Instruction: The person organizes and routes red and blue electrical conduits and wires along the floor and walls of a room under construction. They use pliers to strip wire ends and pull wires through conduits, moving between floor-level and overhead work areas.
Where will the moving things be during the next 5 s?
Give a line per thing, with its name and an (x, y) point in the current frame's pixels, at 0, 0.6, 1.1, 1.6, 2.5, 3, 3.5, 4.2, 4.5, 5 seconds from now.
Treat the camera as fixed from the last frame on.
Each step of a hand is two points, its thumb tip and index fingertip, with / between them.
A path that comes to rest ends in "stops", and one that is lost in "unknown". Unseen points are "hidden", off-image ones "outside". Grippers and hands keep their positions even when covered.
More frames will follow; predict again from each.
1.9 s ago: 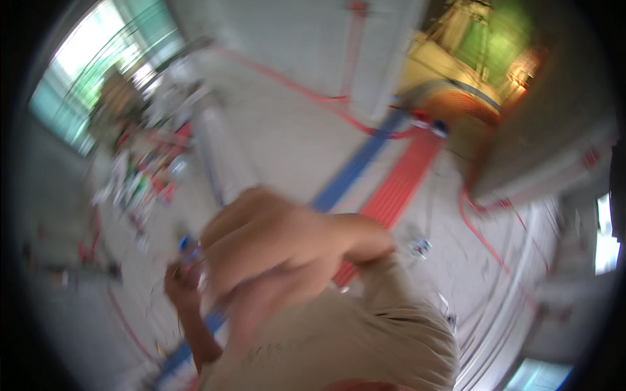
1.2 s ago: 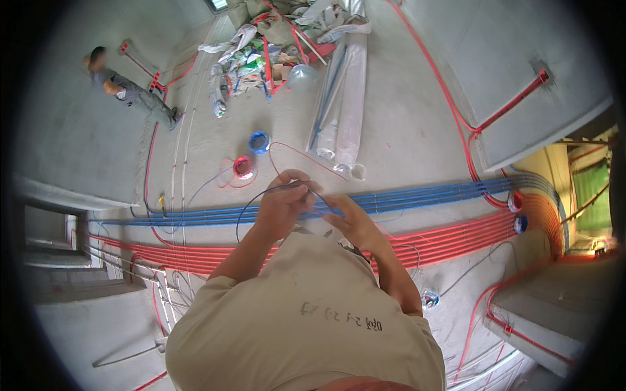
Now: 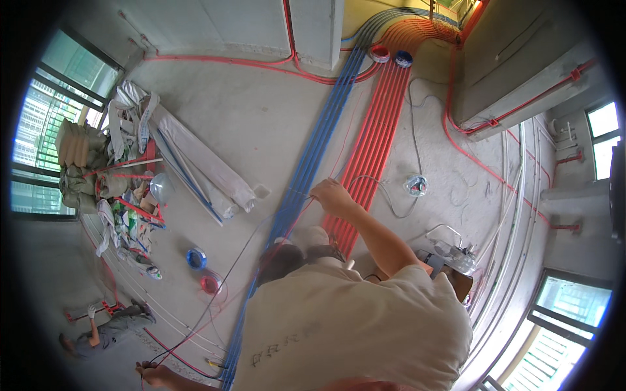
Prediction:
thin red and blue wires: (210, 303) (172, 235) hidden hidden hidden hidden hidden hidden hidden hidden
black and yellow pliers: hidden hidden (366, 219) (405, 171) (448, 108) (463, 69) (471, 41) (463, 9) (461, 12) (443, 5)
wooden stepladder: (430, 8) (430, 8) (430, 8) (430, 8) (430, 8) (430, 8) (430, 8) (430, 8) (430, 8) outside
left hand: (135, 367)/(136, 360) (134, 249)/(140, 250) (181, 183)/(186, 186) (311, 108)/(310, 111) (393, 32)/(390, 33) (404, 39)/(400, 39) (400, 23)/(396, 23) outside outside outside
right hand: (316, 197)/(312, 195) (312, 190)/(313, 177) (364, 218)/(368, 223) (430, 161)/(429, 163) (449, 104)/(448, 109) (466, 75)/(462, 80) (467, 37)/(467, 40) (469, 10)/(467, 9) (460, 10)/(461, 11) (441, 5)/(441, 5)

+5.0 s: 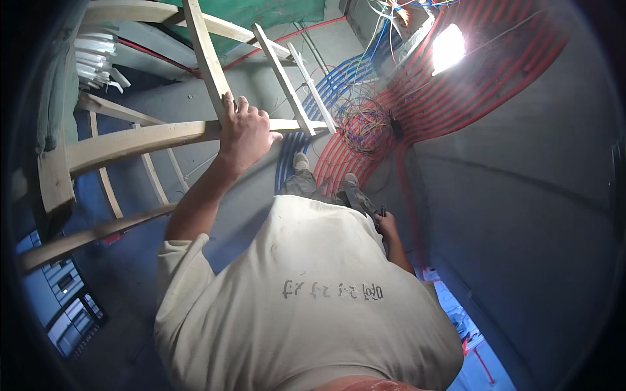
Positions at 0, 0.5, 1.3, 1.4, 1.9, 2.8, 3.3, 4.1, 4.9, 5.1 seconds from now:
black and yellow pliers: (380, 214) (364, 228) (373, 212) (371, 215) (371, 191) hidden hidden hidden hidden hidden
wooden stepladder: (171, 137) (181, 107) (141, 88) (137, 93) (123, 135) (201, 30) hidden hidden hidden hidden
left hand: (277, 133)/(257, 118) (240, 71)/(194, 65) (187, 69)/(186, 74) (177, 73)/(177, 81) (158, 104)/(157, 109) outside unknown
right hand: (377, 216)/(378, 217) (359, 225)/(362, 227) (370, 205)/(373, 206) (368, 208)/(370, 209) (365, 189)/(369, 191) (396, 100)/(398, 105) (458, 13)/(459, 14) outside unknown

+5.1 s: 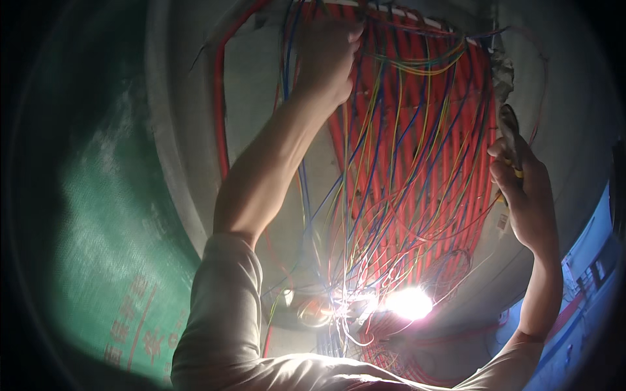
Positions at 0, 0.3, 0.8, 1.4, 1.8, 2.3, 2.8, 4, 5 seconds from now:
black and yellow pliers: (512, 142) (514, 112) (410, 15) (396, 28) (384, 45) (368, 67) (358, 53) (366, 38) (375, 32)
short black taped wire piece: (360, 20) (356, 32) (346, 35) (347, 40) (350, 45) (328, 33) (332, 31) (324, 27) (336, 24)
left hand: (354, 29)/(354, 33) (352, 48)/(355, 54) (335, 45)/(349, 47) (335, 52)/(349, 54) (343, 51)/(351, 61) (314, 40)/(323, 48) (324, 47)/(328, 52) (307, 37)/(314, 44) (336, 42)/(343, 47)
right hand: (498, 162)/(496, 123) (498, 129)/(503, 128) (434, 34)/(428, 27) (435, 49)/(443, 56) (412, 70)/(414, 56) (382, 98)/(385, 99) (380, 88)/(379, 87) (380, 58)/(382, 58) (389, 42)/(399, 42)

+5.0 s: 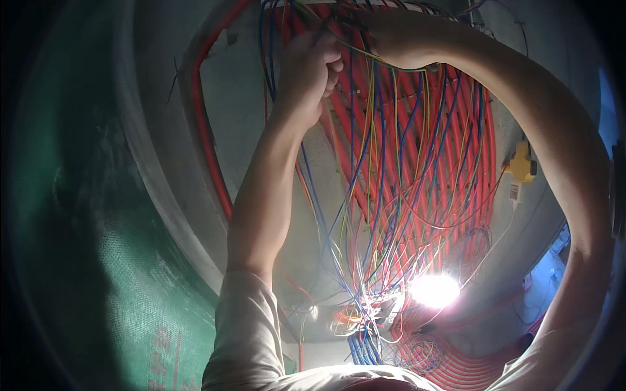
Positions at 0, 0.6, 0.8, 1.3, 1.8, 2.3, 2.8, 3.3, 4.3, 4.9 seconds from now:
black and yellow pliers: (360, 31) (345, 29) (351, 30) (336, 45) (406, 9) outside outside (507, 3) hidden outside
short black taped wire piece: (322, 29) (348, 80) (350, 76) (330, 106) (346, 70) (361, 38) (374, 10) outside outside outside
left hand: (326, 47)/(333, 51) (366, 71)/(376, 80) (374, 74)/(384, 86) (342, 103)/(343, 126) (344, 3)/(343, 14) (346, 6)/(348, 17) (368, 19)/(374, 28) outside outside/(368, 5) outside/(366, 7)
right hand: (375, 39)/(385, 37) (330, 43)/(330, 44) (336, 55)/(337, 57) (351, 68)/(331, 59) (402, 20)/(381, 16) outside outside unknown

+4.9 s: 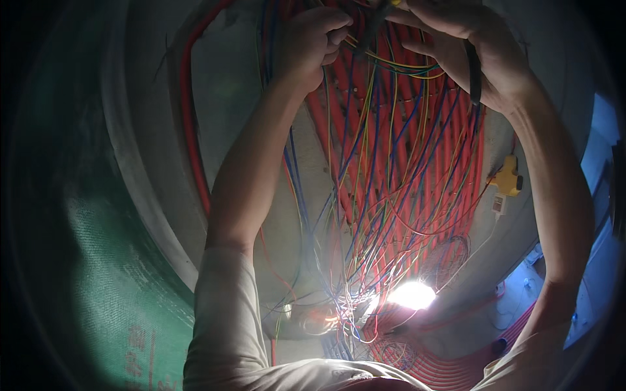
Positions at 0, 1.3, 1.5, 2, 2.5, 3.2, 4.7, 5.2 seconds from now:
black and yellow pliers: (411, 12) (375, 34) (370, 33) (382, 37) (374, 27) (381, 47) (484, 47) (529, 65)
short black taped wire piece: (347, 15) (346, 13) (344, 12) (351, 11) (347, 14) (348, 23) (400, 151) (389, 174)
left hand: (344, 15)/(345, 24) (341, 18)/(343, 24) (338, 18)/(339, 23) (342, 17)/(342, 24) (338, 14)/(337, 20) (355, 13)/(383, 28) (388, 169)/(388, 163) (368, 193)/(387, 187)
right hand: (410, 6)/outside (382, 60)/(377, 53) (382, 58)/(378, 55) (382, 56)/(392, 61) (410, 55)/(417, 54) (358, 18)/(360, 26) outside (532, 82)/(508, 55)

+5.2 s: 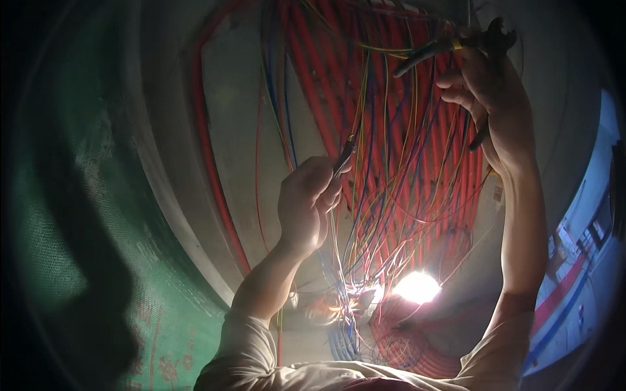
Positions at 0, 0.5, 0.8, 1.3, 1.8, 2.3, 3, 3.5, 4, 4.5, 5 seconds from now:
black and yellow pliers: (474, 49) (451, 286) (475, 328) (523, 387) hidden hidden hidden hidden hidden hidden hidden
short black taped wire piece: (344, 156) (411, 249) (446, 309) (509, 379) hidden hidden hidden hidden hidden hidden hidden
left hand: (325, 171)/(345, 167) (393, 277)/(407, 259) (432, 317)/(443, 306) (497, 376)/(504, 373) outside unknown
right hand: (472, 64)/(456, 43) (447, 297)/(445, 272) (466, 330)/(467, 318) (508, 383)/(517, 379) unknown

